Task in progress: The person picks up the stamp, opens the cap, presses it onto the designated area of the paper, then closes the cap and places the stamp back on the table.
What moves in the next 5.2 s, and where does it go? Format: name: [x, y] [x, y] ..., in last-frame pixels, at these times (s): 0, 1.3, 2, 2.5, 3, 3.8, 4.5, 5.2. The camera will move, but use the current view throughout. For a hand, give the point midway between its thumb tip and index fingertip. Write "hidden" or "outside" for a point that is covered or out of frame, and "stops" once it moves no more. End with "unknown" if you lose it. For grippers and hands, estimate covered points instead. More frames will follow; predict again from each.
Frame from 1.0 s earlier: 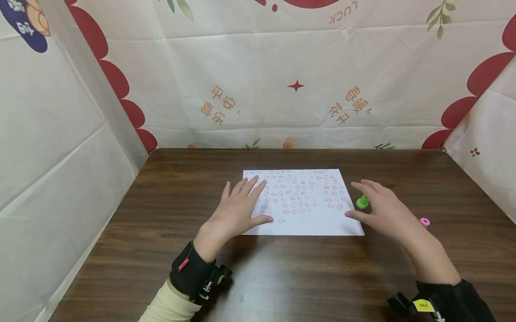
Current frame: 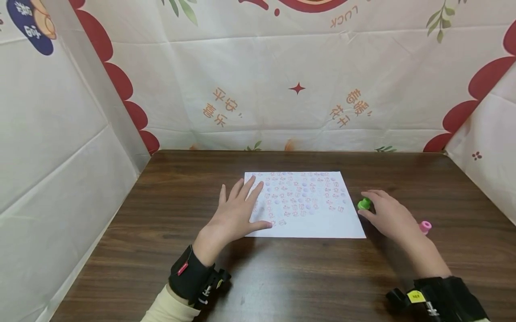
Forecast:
green stamp: [365, 204] [323, 198] [301, 212] [297, 216] [309, 208] [326, 198] [319, 205] [317, 205]
green stamp cap: [362, 207] [314, 199] [293, 213] [289, 216] [268, 196] [263, 191] [259, 195] [262, 196]
left hand: [276, 203] [280, 197] [296, 210] [301, 217] [280, 196] [273, 191] [269, 196] [271, 197]
right hand: [369, 204] [331, 197] [311, 213] [306, 217] [318, 208] [332, 196] [326, 205] [323, 208]

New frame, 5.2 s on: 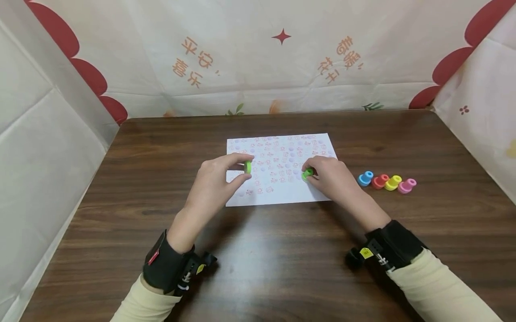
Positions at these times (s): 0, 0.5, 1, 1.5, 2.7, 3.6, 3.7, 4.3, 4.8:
green stamp: [307, 174] [307, 173] [308, 173] [308, 173] [306, 171] [306, 171] [306, 168] [305, 156] [300, 160]
green stamp cap: [248, 167] [252, 167] [252, 168] [252, 168] [251, 167] [256, 170] [255, 170] [261, 169] [265, 170]
left hand: [259, 168] [263, 168] [264, 170] [263, 169] [261, 168] [265, 171] [266, 171] [272, 170] [277, 171]
right hand: [313, 176] [313, 175] [313, 176] [314, 176] [311, 174] [311, 173] [312, 169] [312, 157] [305, 162]

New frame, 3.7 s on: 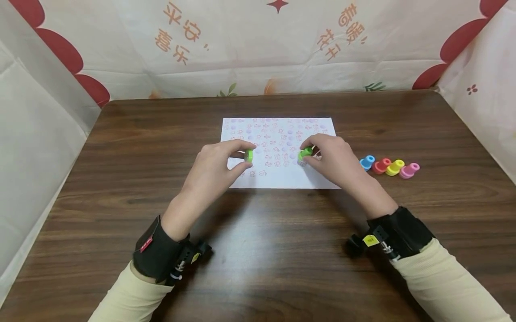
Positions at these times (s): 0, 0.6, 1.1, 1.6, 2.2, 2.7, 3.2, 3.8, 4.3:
green stamp: [305, 154] [305, 140] [299, 145] [287, 151] [277, 158] [277, 157] [274, 159] [239, 141] [193, 121]
green stamp cap: [249, 156] [256, 155] [261, 156] [261, 157] [265, 159] [266, 157] [264, 160] [234, 145] [193, 129]
left hand: [261, 157] [268, 156] [274, 157] [273, 158] [278, 160] [279, 158] [278, 161] [248, 144] [204, 126]
right hand: [311, 155] [312, 142] [305, 146] [293, 153] [283, 159] [282, 158] [280, 160] [291, 157] [314, 147]

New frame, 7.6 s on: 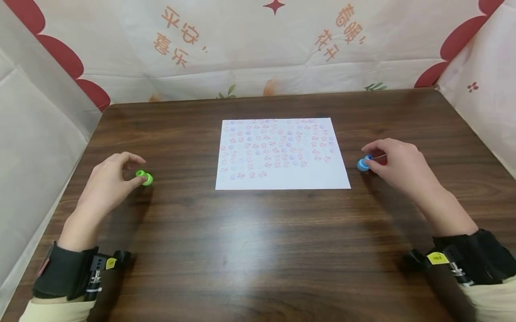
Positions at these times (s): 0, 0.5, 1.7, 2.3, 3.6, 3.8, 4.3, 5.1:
blue stamp: [365, 163] [364, 163] [346, 157] [339, 159] [304, 170] [300, 171] [288, 172] [272, 171]
blue stamp cap: [362, 166] [360, 166] [342, 161] [335, 163] [300, 174] [296, 175] [284, 176] [266, 173]
left hand: [153, 170] [156, 169] [184, 165] [200, 168] [235, 182] [239, 182] [251, 180] [268, 175]
right hand: [373, 158] [372, 159] [355, 155] [348, 158] [314, 167] [309, 168] [299, 169] [286, 168]

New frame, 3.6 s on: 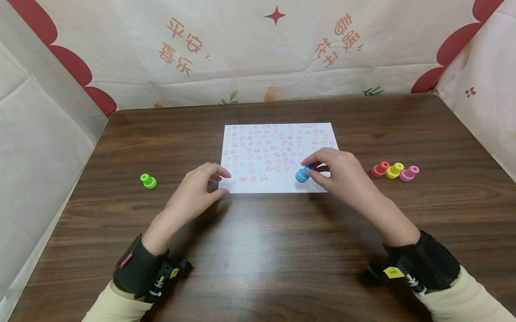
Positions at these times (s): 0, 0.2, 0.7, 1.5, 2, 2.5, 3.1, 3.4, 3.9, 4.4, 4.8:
blue stamp: [304, 174] [300, 174] [289, 175] [273, 174] [270, 175] [270, 176] [271, 177] [272, 178] [272, 178] [285, 168] [321, 158]
blue stamp cap: [300, 177] [296, 178] [285, 179] [267, 177] [261, 176] [261, 176] [262, 176] [263, 177] [263, 178] [236, 166] [219, 169]
left hand: [237, 185] [241, 185] [253, 183] [269, 178] [274, 177] [275, 175] [274, 177] [274, 178] [273, 179] [241, 170] [228, 171]
right hand: [313, 171] [309, 172] [299, 173] [286, 172] [282, 173] [280, 177] [279, 179] [280, 179] [280, 179] [303, 169] [332, 159]

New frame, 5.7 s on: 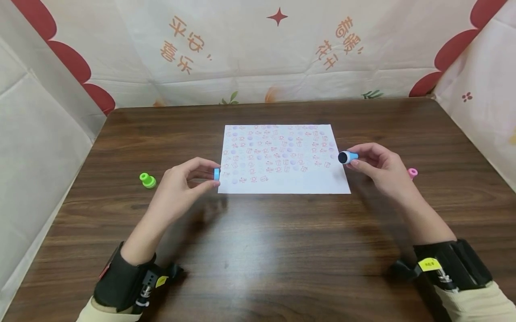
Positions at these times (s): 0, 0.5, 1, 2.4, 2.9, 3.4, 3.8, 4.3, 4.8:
blue stamp cap: [217, 174] [217, 175] [217, 175] [219, 176] [222, 176] [224, 177] stops
left hand: [226, 176] [226, 177] [226, 177] [228, 179] [231, 178] [233, 180] stops
right hand: [357, 158] [357, 155] [351, 155] [343, 162] stops

